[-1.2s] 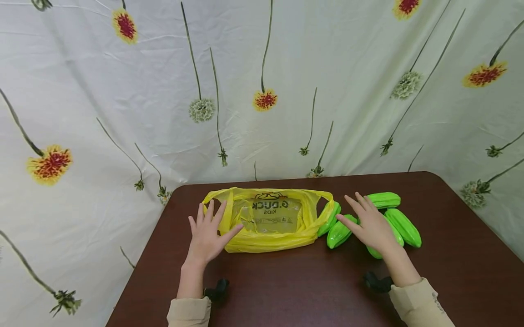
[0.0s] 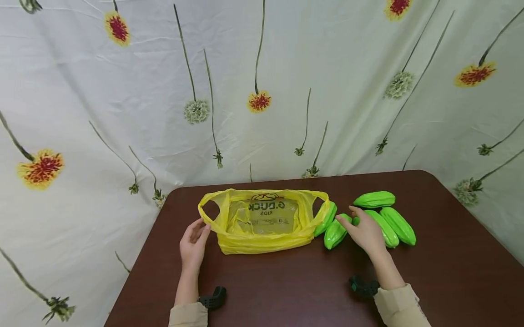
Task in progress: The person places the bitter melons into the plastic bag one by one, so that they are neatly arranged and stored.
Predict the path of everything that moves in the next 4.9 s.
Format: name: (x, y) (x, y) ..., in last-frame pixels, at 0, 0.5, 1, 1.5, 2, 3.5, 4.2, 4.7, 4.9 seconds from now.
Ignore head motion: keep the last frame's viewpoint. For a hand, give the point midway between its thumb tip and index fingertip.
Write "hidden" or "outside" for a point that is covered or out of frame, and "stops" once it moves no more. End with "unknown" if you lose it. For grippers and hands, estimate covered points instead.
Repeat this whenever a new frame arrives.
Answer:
green bitter melon: (337, 232) (337, 233) (338, 233) (339, 229) (339, 226) (322, 206) (277, 208) (258, 212) (252, 213)
right hand: (333, 212) (329, 221) (330, 221) (332, 219) (332, 212) (315, 191) (271, 192) (253, 198) (248, 201)

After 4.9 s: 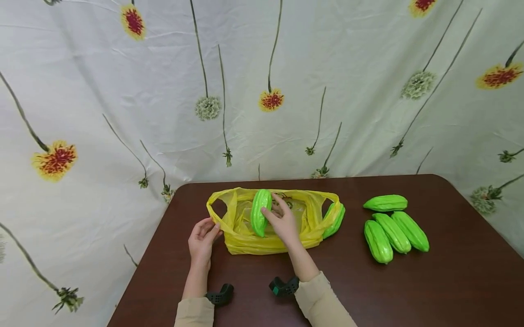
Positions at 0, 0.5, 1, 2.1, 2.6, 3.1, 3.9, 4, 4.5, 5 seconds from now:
green bitter melon: (261, 213) (254, 214) (250, 214) (245, 218) stops
right hand: (257, 199) (251, 201) (246, 202) (252, 199) (277, 187) (300, 181) (341, 179) (340, 181) (336, 190) (333, 199)

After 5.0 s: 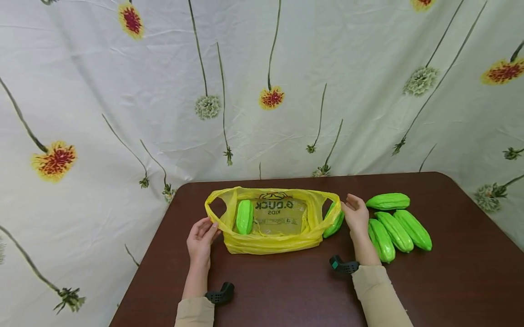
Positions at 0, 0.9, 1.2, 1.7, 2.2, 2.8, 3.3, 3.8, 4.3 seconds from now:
green bitter melon: (333, 220) (341, 220) (345, 216) (350, 205) (345, 201) (311, 202) (293, 204) (274, 211) (268, 216)
right hand: (334, 198) (335, 202) (339, 198) (345, 187) (340, 181) (307, 183) (291, 186) (271, 193) (265, 198)

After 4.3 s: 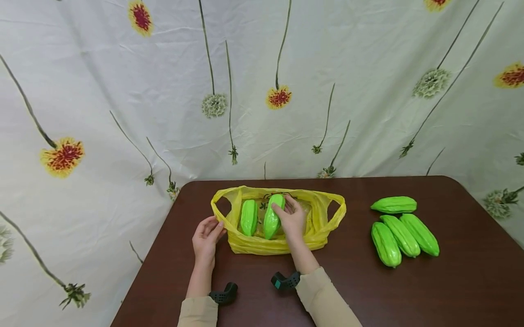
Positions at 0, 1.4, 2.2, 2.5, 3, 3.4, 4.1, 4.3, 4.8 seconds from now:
green bitter melon: (273, 216) (266, 226) (270, 220) (265, 222) (265, 223) (266, 221) stops
right hand: (269, 199) (261, 212) (266, 208) (260, 211) (261, 212) (262, 212) (263, 215) (265, 213) (274, 204)

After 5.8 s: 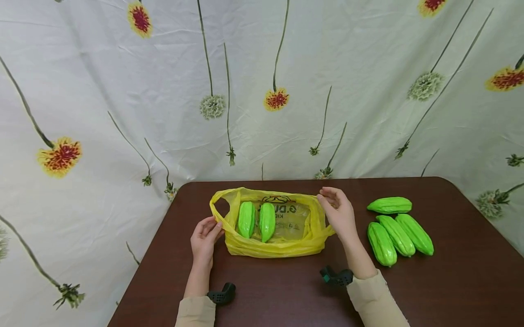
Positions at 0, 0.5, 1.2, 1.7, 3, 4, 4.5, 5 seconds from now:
green bitter melon: (415, 234) (415, 234) (415, 234) (415, 234) (414, 234) (411, 218) (404, 208) (388, 202)
right hand: (309, 192) (330, 187) (375, 188) (405, 197) (407, 221) (404, 207) (398, 198) (382, 193)

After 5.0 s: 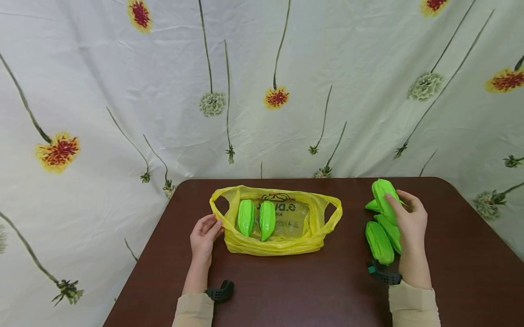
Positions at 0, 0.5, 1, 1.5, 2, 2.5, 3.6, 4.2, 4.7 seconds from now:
green bitter melon: (387, 202) (368, 198) (343, 195) (324, 195) (306, 199) (294, 207) (286, 214) (282, 218) (282, 218)
right hand: (381, 192) (362, 187) (337, 185) (320, 185) (299, 190) (287, 196) (280, 205) stops

